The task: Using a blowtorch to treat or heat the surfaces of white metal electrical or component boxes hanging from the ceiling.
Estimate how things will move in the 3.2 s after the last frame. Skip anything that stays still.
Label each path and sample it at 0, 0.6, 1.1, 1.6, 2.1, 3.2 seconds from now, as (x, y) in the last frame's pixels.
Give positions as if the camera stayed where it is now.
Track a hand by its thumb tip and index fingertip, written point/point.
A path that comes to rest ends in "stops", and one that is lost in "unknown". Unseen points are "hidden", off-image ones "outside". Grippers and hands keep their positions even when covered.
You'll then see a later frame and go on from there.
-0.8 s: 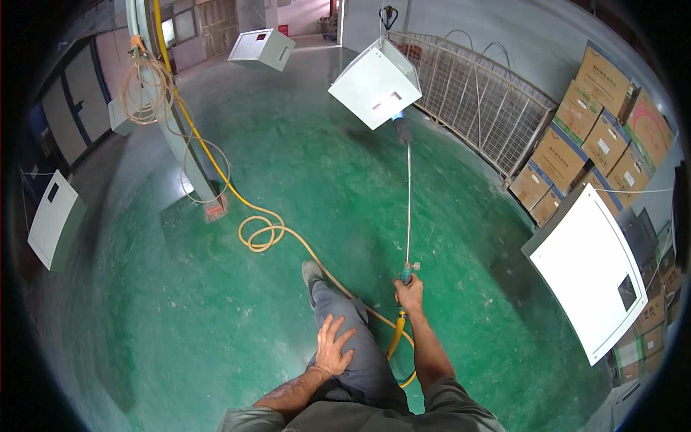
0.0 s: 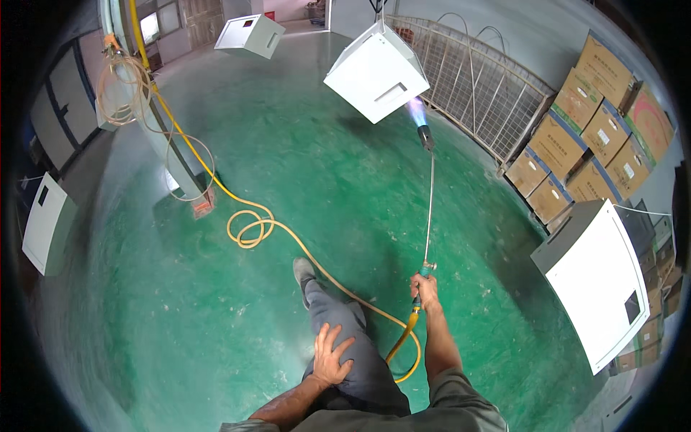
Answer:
long gas blowtorch with yellow hose: (430, 216) (433, 188) (430, 208) (425, 250) (416, 258) (339, 251)
left hand: (354, 360)/(353, 339) (356, 364)/(354, 343) (353, 362)/(353, 340) (351, 362)/(350, 342) (354, 364)/(351, 344) (363, 285)/(360, 294)
right hand: (412, 277)/(415, 277) (421, 229)/(422, 229) (418, 262)/(419, 261) (414, 310)/(415, 307) (408, 327)/(410, 321) (376, 396)/(379, 377)

